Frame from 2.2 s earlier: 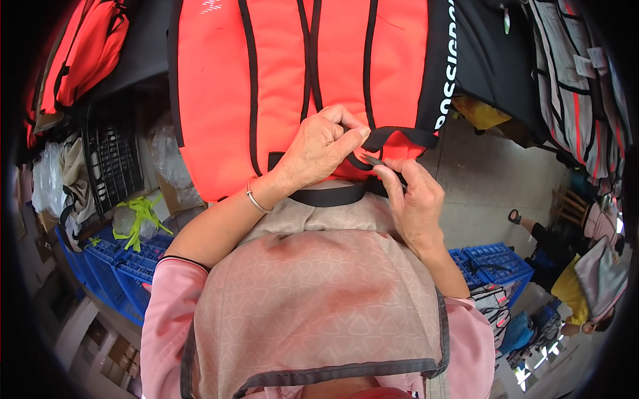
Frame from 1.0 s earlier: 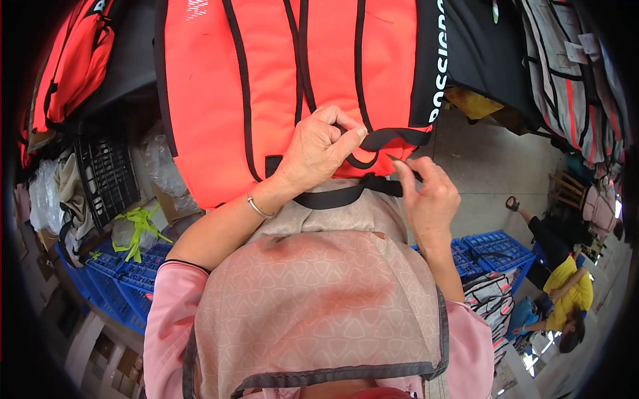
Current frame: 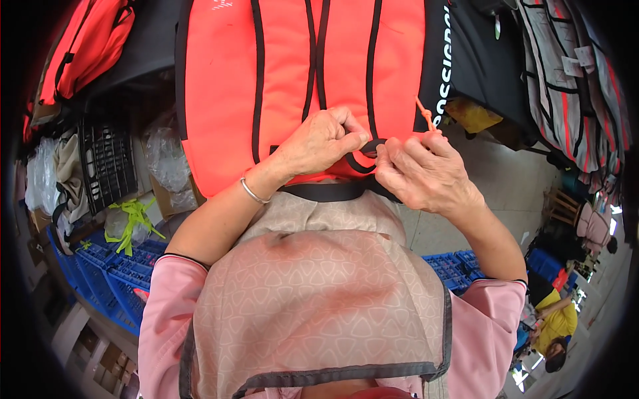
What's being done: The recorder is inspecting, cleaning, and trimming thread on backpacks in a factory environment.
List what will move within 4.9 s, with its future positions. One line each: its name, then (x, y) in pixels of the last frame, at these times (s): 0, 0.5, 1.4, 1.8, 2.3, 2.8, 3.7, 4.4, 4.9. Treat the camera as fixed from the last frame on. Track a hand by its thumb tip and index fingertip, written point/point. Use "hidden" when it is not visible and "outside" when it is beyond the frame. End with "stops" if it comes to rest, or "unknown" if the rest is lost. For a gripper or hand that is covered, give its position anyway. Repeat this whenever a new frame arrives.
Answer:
neon orange Rossignol backpack: (312, 85) (305, 53) (305, 53) (317, 59) (314, 57) (303, 42) (260, 31) (278, 20) (275, 24)
black thread snips with orange cord: (377, 150) (482, 69) outside outside outside outside (471, 24) stops
white and green toothbrush: (497, 27) (497, 27) (497, 27) (497, 27) (497, 27) (497, 27) (496, 30) (517, 11) (497, 9)
left hand: (363, 137)/(351, 140) (329, 195)/(319, 193) (341, 42)/(349, 3) (301, 16)/outside (221, 61)/(196, 52) (187, 33)/(197, 36) outside (149, 20)/(148, 4) (167, 119)/(118, 116)
right hand: (394, 159)/(396, 164) (457, 65)/(476, 50) outside outside outside outside (497, 33)/(501, 31) (528, 29)/(529, 26) (505, 14)/(499, 13)

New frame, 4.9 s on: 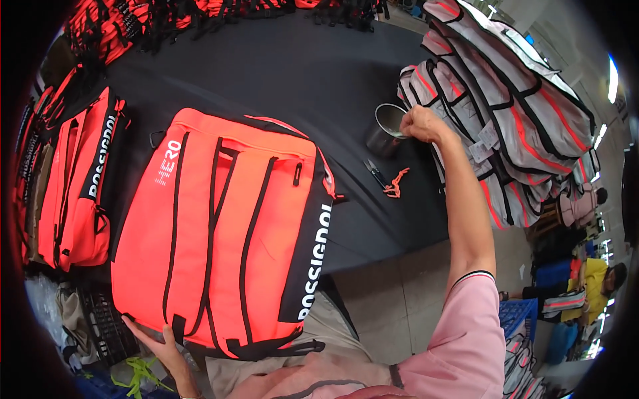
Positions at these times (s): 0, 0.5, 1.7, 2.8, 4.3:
neon orange Rossignol backpack: (222, 234) (218, 239) (224, 254) (222, 257) (214, 259)
white and green toothbrush: (399, 134) (406, 127) (310, 203) (306, 199) (231, 161)
left hand: (164, 323)/(124, 315) (143, 308)/(113, 286) (273, 230)/(268, 212) (274, 227)/(270, 213) (229, 209)/(220, 184)
right hand: (408, 134)/(402, 136) (421, 119)/(419, 120) (335, 213)/(334, 207) (330, 206)/(331, 201) (257, 172)/(256, 168)

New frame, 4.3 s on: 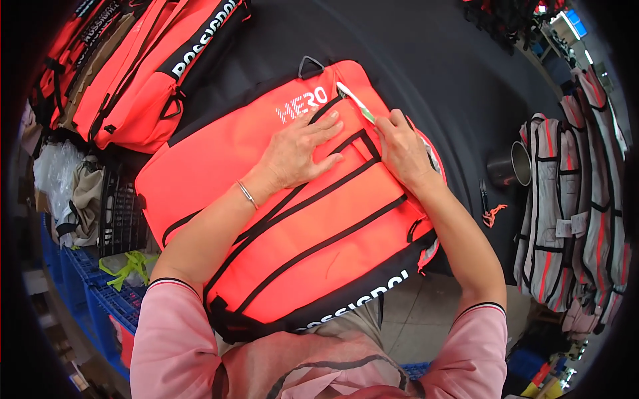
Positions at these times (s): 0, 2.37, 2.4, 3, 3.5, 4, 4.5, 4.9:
neon orange Rossignol backpack: (295, 199) (296, 200) (297, 200) (297, 208) (285, 221) (278, 220) (316, 211) (303, 218)
white and green toothbrush: (362, 108) (433, 200) (437, 205) (428, 195) (458, 243) (441, 228) (462, 188) (434, 168)
left hand: (338, 156)/(339, 125) (336, 152)/(335, 121) (336, 152)/(335, 121) (338, 145)/(335, 112) (335, 293)/(343, 251) (191, 250)/(209, 235) (269, 317)/(273, 293) (183, 238)/(212, 229)
right hand: (382, 132)/(382, 128) (455, 209)/(457, 205) (462, 219)/(465, 217) (450, 211)/(454, 211) (443, 265)/(453, 259) (419, 247)/(427, 244) (451, 208)/(464, 196) (410, 185)/(418, 197)

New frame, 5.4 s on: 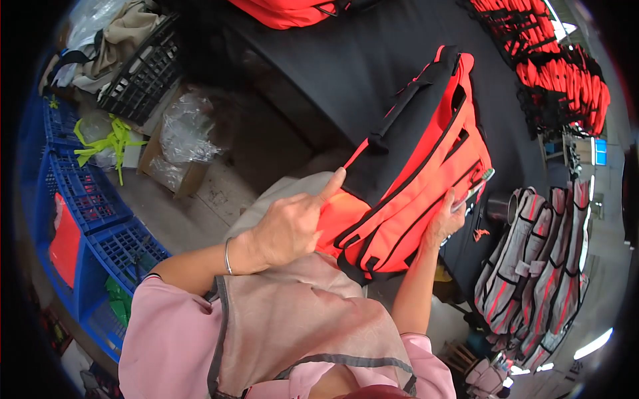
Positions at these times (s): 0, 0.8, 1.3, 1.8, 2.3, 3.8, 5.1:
neon orange Rossignol backpack: (414, 175) (422, 173) (390, 168) (394, 163) (420, 206) (401, 203) (399, 194)
black thread snips with orange cord: (478, 220) (478, 220) (478, 220) (478, 220) (478, 222) (493, 182) (481, 183)
white and green toothbrush: (473, 191) (471, 192) (465, 189) (484, 241) hidden (490, 249) (490, 249)
left hand: (312, 225)/(338, 170) (333, 242)/(356, 199) (352, 80)/(339, 67) (353, 79)/(366, 47) (384, 178)/(421, 168) (434, 158)/(450, 137) (442, 138)/(447, 134)
right hand: (453, 188)/(448, 204) (452, 193)/(446, 205) (447, 195)/(442, 201) (475, 246)/(485, 244) (475, 221)/(478, 219) (478, 170)/(490, 168) (468, 170)/(483, 164)

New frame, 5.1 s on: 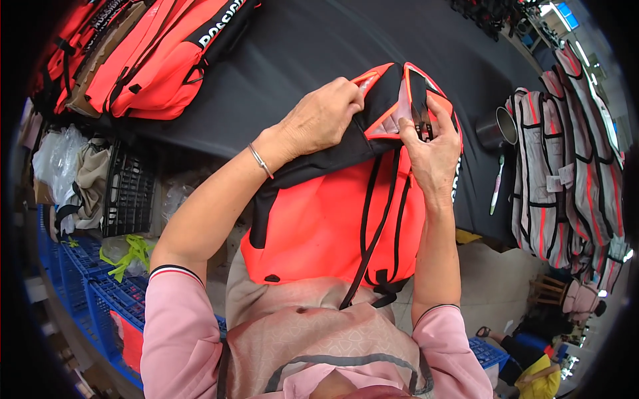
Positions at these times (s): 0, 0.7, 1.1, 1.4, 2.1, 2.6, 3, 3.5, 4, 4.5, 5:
black thread snips with orange cord: (423, 126) (424, 130) (420, 131) (421, 134) (422, 137) (422, 139) (424, 140) (424, 142) (421, 138) (421, 135) (410, 103)
left hand: (355, 108)/(358, 101) (361, 130)/(370, 106) (359, 131)/(360, 122) (360, 104)/(354, 103) (349, 118)/(356, 113) (350, 118)/(352, 116) (346, 99)/(348, 107) (343, 107)/(340, 110) (338, 119)/(332, 120) (337, 121)/(326, 118) (336, 127)/(330, 125)
right hand: (405, 120)/(427, 100) (404, 125)/(427, 104) (400, 128)/(423, 103) (401, 129)/(423, 104) (403, 130)/(425, 105) (402, 133)/(425, 107) (403, 132)/(421, 109) (403, 134)/(425, 109) (401, 134)/(423, 109) (400, 128)/(422, 108) (409, 112)/(413, 90)

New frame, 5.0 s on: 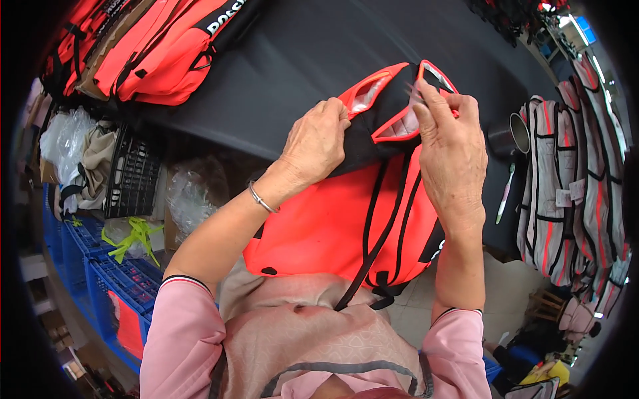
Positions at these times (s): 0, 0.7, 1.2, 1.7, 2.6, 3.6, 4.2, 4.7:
neon orange Rossignol backpack: (354, 190) (357, 196) (359, 195) (359, 196) (349, 184) (362, 167) (328, 176) (333, 167)
black thread snips with orange cord: (419, 100) (368, 114) (368, 115) (377, 108) (461, 88) (477, 206) (465, 184) (464, 179)
left hand: (342, 120)/(337, 118) (350, 123)/(346, 121) (351, 125)/(346, 123) (351, 125)/(347, 123) (222, 155)/(232, 160) (249, 103)/(262, 114) (200, 211)/(209, 192) (176, 194)/(180, 175)
right hand: (419, 109)/(425, 87) (384, 111)/(380, 106) (386, 111)/(379, 106) (392, 107)/(389, 105) (466, 95)/(464, 86) (459, 197)/(459, 207) (451, 170)/(449, 173) (453, 162)/(457, 159)

